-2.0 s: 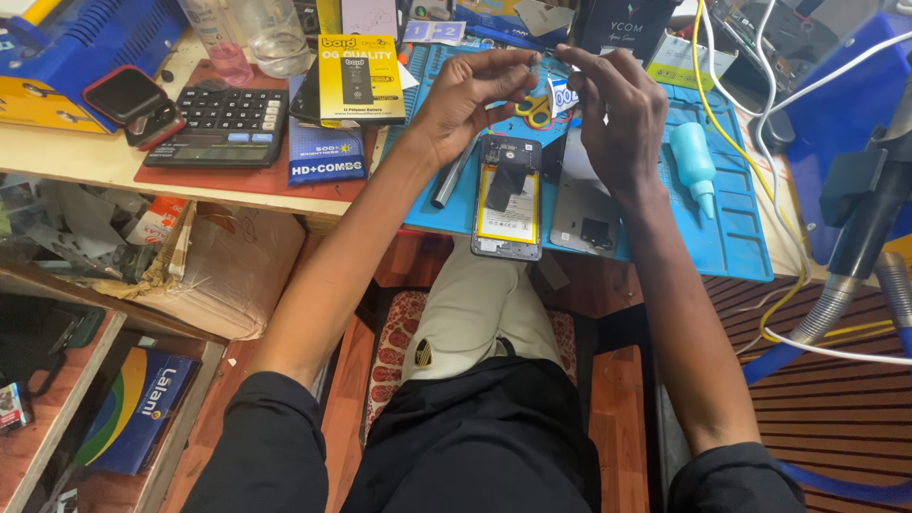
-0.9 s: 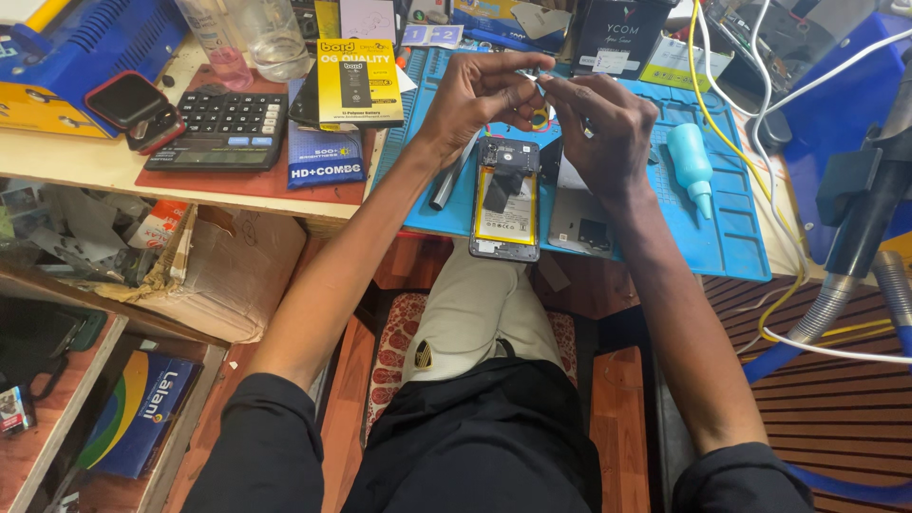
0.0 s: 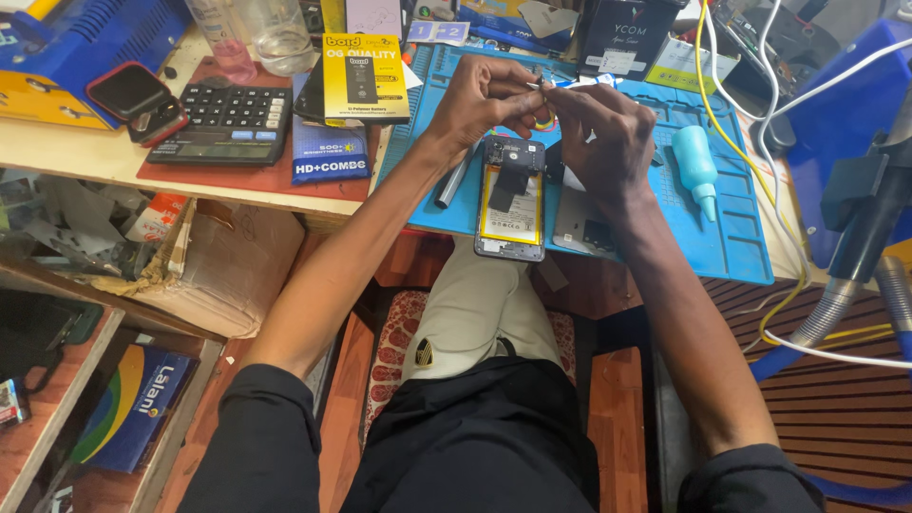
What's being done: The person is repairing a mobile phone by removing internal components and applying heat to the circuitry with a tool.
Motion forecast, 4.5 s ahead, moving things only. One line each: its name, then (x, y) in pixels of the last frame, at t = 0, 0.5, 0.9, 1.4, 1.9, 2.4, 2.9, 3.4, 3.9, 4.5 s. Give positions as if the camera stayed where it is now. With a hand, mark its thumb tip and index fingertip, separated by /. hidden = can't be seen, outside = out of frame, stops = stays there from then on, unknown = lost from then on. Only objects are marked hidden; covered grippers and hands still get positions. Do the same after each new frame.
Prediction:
left hand: (542, 99)/(546, 92) (534, 90)/(542, 80) (539, 93)/(546, 80) (538, 96)/(544, 92) (543, 101)/(546, 94) (535, 80)/(540, 76) (541, 84)/(540, 97) (541, 89)/(544, 106) (541, 100)/(545, 113) (542, 97)/(550, 109)

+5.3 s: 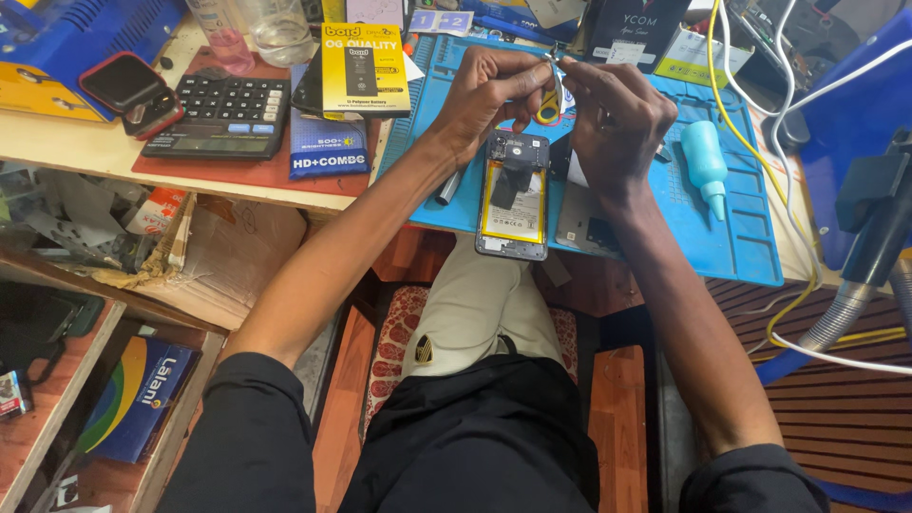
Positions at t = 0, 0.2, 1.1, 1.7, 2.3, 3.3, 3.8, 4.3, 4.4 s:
small dark phone component: (553, 54) (552, 48) (540, 35) (548, 52) (551, 71) (552, 53) stops
thin metal blade tool: (563, 64) (565, 58) (586, 43) (561, 61) (560, 79) (565, 61) stops
left hand: (547, 70)/(552, 88) (544, 68)/(551, 86) (533, 47)/(541, 69) (543, 65)/(550, 85) (548, 86)/(553, 106) (541, 68)/(548, 88) (540, 69)/(540, 91) (542, 71)/(550, 96) (541, 70)/(548, 96)
right hand: (572, 77)/(568, 59) (575, 77)/(568, 57) (611, 72)/(596, 43) (569, 77)/(564, 56) (570, 86)/(561, 71) (578, 80)/(569, 55) (576, 76)/(563, 60) stops

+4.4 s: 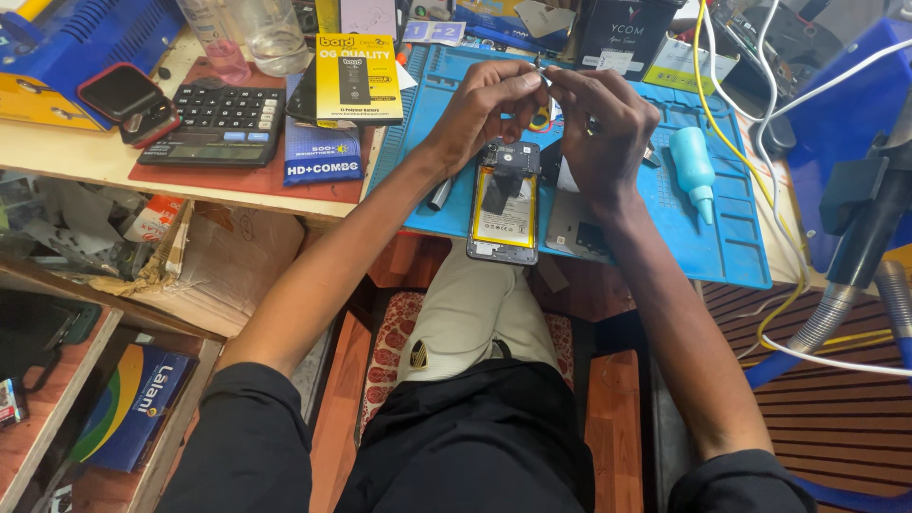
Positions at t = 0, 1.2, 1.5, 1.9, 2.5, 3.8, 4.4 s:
small dark phone component: (539, 66) (546, 71) (511, 48) (535, 68) (547, 92) (546, 87) (549, 96)
thin metal blade tool: (551, 74) (556, 77) (581, 55) (547, 79) (572, 91) (671, 56) (596, 95)
left hand: (533, 78)/(541, 104) (539, 84)/(532, 107) (506, 55)/(499, 83) (529, 76)/(520, 104) (538, 100)/(537, 124) (539, 105)/(533, 108) (544, 110)/(539, 124)
right hand: (562, 84)/(554, 68) (570, 89)/(564, 75) (595, 74)/(592, 57) (560, 87)/(557, 76) (553, 100)/(556, 72) (645, 47)/(641, 60) (566, 96)/(566, 88)

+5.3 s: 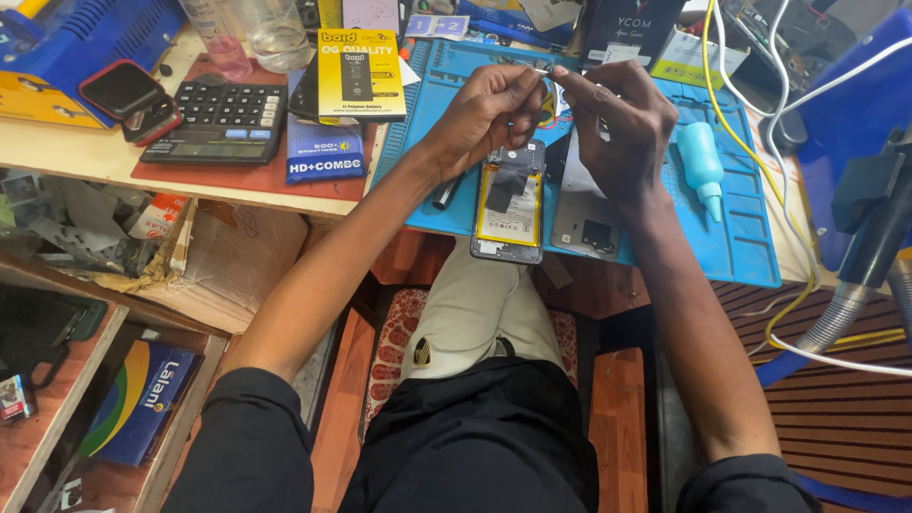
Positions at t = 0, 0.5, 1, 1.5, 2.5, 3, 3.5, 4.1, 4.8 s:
small dark phone component: (546, 71) (548, 72) (548, 74) (546, 74) (553, 80) (549, 73) (537, 65) (545, 64) (554, 90)
thin metal blade tool: (559, 77) (558, 80) (558, 83) (558, 79) (564, 84) (567, 77) (623, 32) (597, 74) (577, 93)
left hand: (532, 73)/(530, 108) (538, 89)/(532, 113) (547, 88)/(537, 122) (547, 88)/(532, 119) (551, 98)/(542, 123) (549, 89)/(528, 115) (528, 83)/(513, 104) (535, 80)/(513, 108) (547, 110)/(546, 116)
right hand: (573, 92)/(559, 70) (573, 98)/(559, 74) (568, 98)/(555, 76) (579, 92)/(561, 74) (582, 93)/(564, 77) (588, 88)/(573, 69) (655, 53)/(634, 30) (586, 92)/(593, 48) (560, 97)/(565, 88)

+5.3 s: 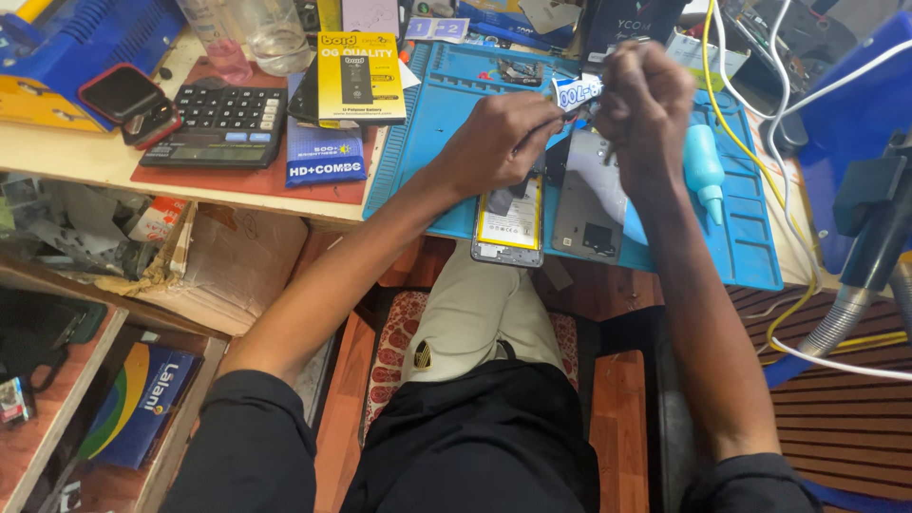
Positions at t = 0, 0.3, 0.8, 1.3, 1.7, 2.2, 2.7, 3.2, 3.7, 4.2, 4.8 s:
small dark phone component: (564, 115) (554, 91) (553, 98) (544, 82) (545, 81) (544, 80) (547, 77) (535, 70) (557, 99) (558, 94) (555, 81)
thin metal blade tool: (613, 68) (608, 78) (585, 92) (572, 83) (556, 86) (554, 85) (555, 80) (588, 62) (591, 99) (590, 94) (568, 85)
left hand: (557, 129)/(558, 121) (546, 104)/(536, 122) (554, 119)/(542, 142) (542, 94)/(534, 121) (540, 92)/(541, 111) (541, 95)/(534, 111) (545, 89)/(538, 113) (528, 84)/(529, 108) (554, 117)/(543, 137) (558, 108)/(565, 133) (548, 87)/(550, 114)
right hand: (623, 54)/(613, 71) (585, 84)/(586, 66) (566, 102)/(567, 94) (572, 90)/(568, 71) (568, 100)/(558, 83) (568, 100)/(555, 81) (570, 96)/(561, 75) (601, 82)/(597, 63) (569, 100)/(571, 89) (570, 98)/(570, 86) (580, 97)/(568, 81)

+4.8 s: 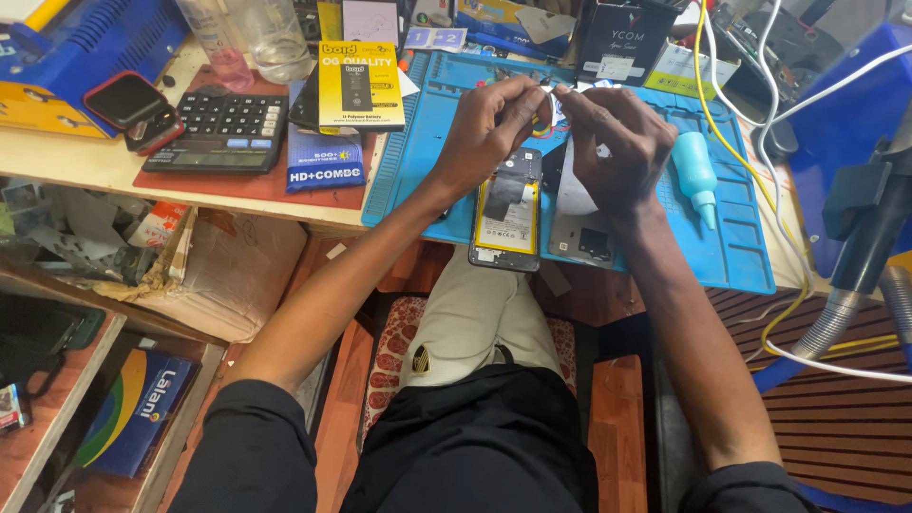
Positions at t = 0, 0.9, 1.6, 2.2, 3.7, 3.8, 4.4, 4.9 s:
small dark phone component: (549, 88) (544, 95) (543, 85) (542, 92) (543, 99) (544, 99) (522, 92) (543, 98)
thin metal blade tool: (561, 93) (554, 99) (565, 86) (571, 88) (557, 102) (558, 102) (607, 68) (558, 99)
left hand: (542, 94)/(545, 121) (545, 112)/(543, 130) (537, 96)/(532, 125) (539, 106)/(536, 133) (539, 107)/(527, 133) (539, 106)/(523, 132) (516, 97)/(501, 134) (536, 103)/(522, 136)
right hand: (573, 104)/(562, 89) (573, 108)/(557, 99) (584, 98)/(576, 93) (583, 98)/(575, 87) (571, 111)/(563, 99) (571, 112)/(563, 100) (625, 83)/(610, 68) (571, 107)/(563, 91)

